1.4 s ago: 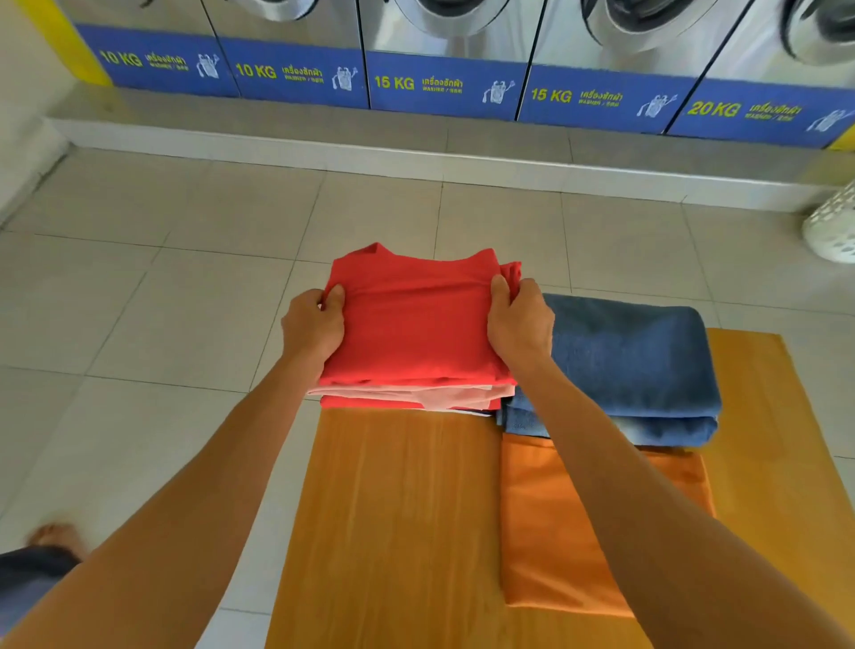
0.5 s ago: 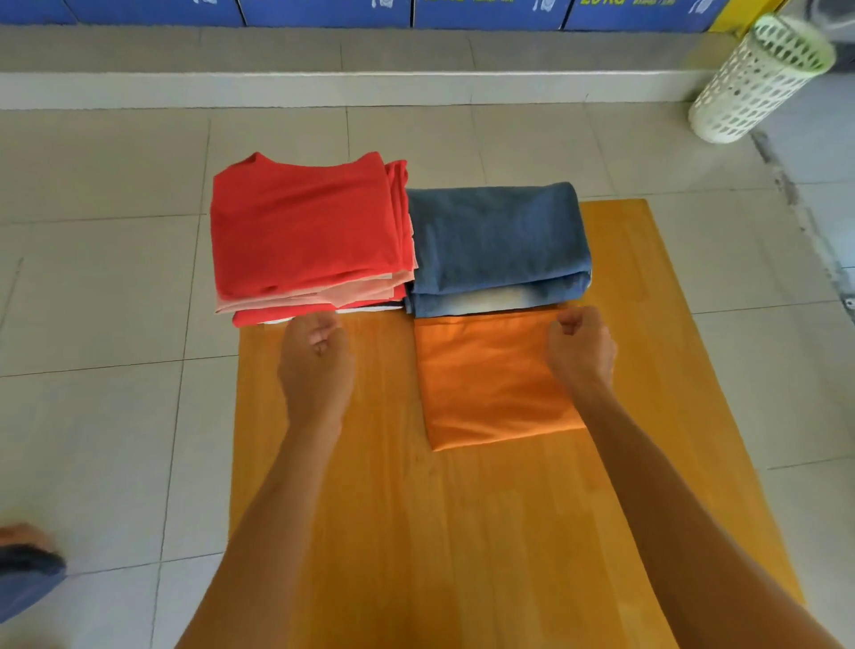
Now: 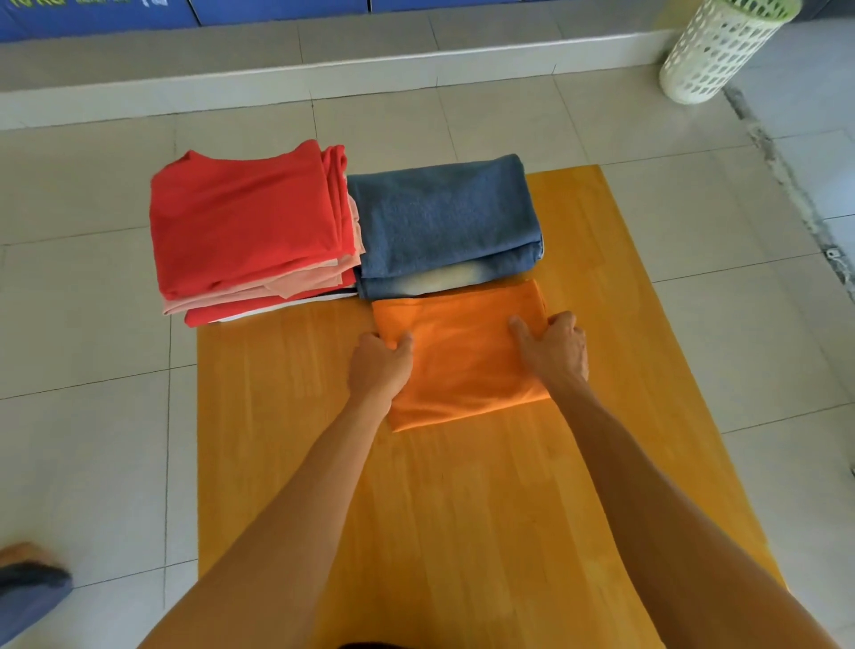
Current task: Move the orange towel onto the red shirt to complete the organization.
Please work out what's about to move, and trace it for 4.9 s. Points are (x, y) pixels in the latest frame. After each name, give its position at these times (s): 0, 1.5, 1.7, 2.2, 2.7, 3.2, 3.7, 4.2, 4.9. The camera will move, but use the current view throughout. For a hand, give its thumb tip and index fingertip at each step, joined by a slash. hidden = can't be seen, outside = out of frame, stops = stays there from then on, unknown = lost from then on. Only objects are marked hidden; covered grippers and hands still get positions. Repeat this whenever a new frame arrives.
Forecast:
folded orange towel: (464, 353) (210, 201) (181, 171) (186, 180) (109, 147) (109, 147) (174, 166) (201, 184) (222, 203)
left hand: (407, 327)/(390, 346) (144, 192)/(145, 211) (104, 142)/(106, 154) (140, 180)/(127, 187) (236, 203)/(215, 169) (297, 223)/(274, 175) (285, 243)/(276, 203) (132, 195)/(136, 211) (115, 224)/(110, 204)
right hand: (515, 316)/(551, 324) (321, 149)/(323, 159) (323, 130)/(323, 137) (360, 158)/(357, 159) (272, 185)/(289, 152) (293, 121)/(341, 142) (318, 100)/(342, 152) (304, 165)/(328, 194) (326, 142)/(346, 142)

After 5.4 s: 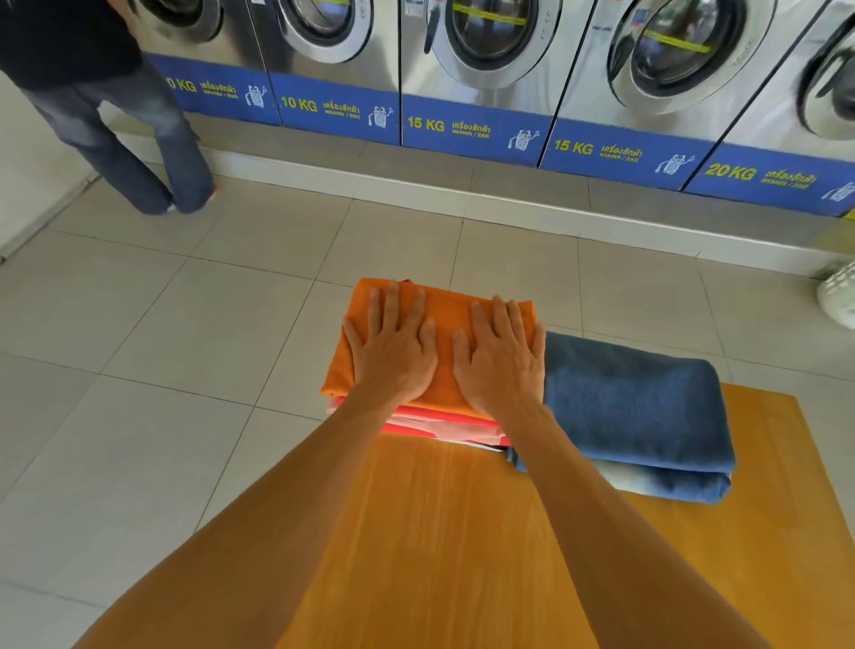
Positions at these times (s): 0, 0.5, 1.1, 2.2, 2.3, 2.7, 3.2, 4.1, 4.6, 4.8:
folded orange towel: (442, 348) (442, 348) (422, 335) (430, 344) (430, 344) (430, 344) (432, 345) (425, 348) (435, 351) (435, 351)
left hand: (436, 323)/(416, 285) (417, 315)/(389, 285) (539, 377)/(477, 310) (413, 339)/(403, 297) (405, 336)/(390, 294) (338, 284)/(343, 325) (358, 276)/(351, 291) (358, 355)/(349, 364) (432, 326)/(410, 297) (465, 354)/(462, 315)
right hand: (460, 330)/(482, 300) (469, 326)/(498, 301) (513, 302)/(512, 321) (454, 326)/(473, 300) (455, 329)/(476, 299) (456, 332)/(476, 304) (465, 327)/(477, 302) (461, 329)/(473, 306) (531, 344)/(556, 317) (480, 334)/(502, 296)

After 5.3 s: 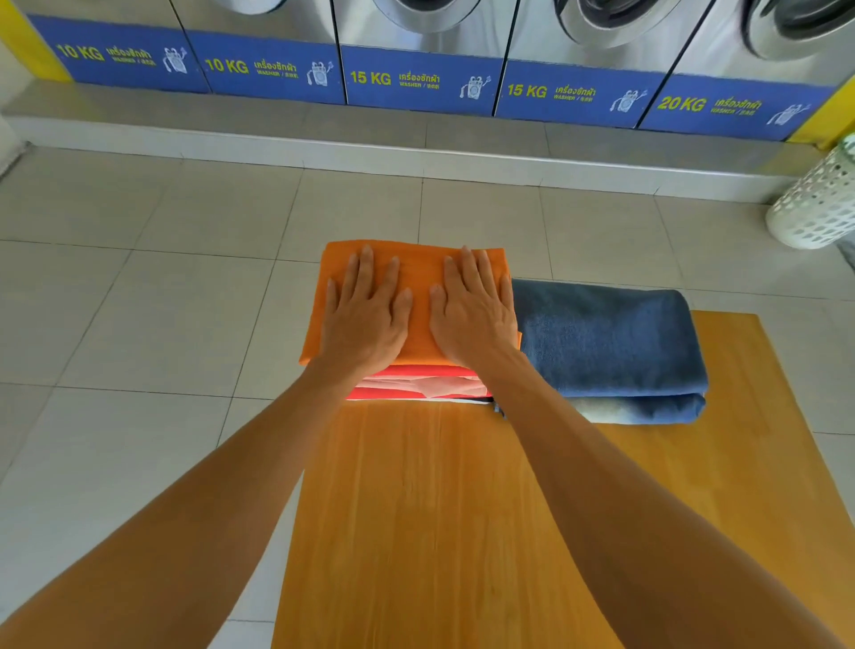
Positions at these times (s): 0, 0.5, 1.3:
left hand: (409, 294)/(390, 253) (405, 302)/(386, 259) (405, 331)/(376, 298)
right hand: (437, 283)/(454, 252) (437, 287)/(453, 262) (458, 319)/(467, 291)

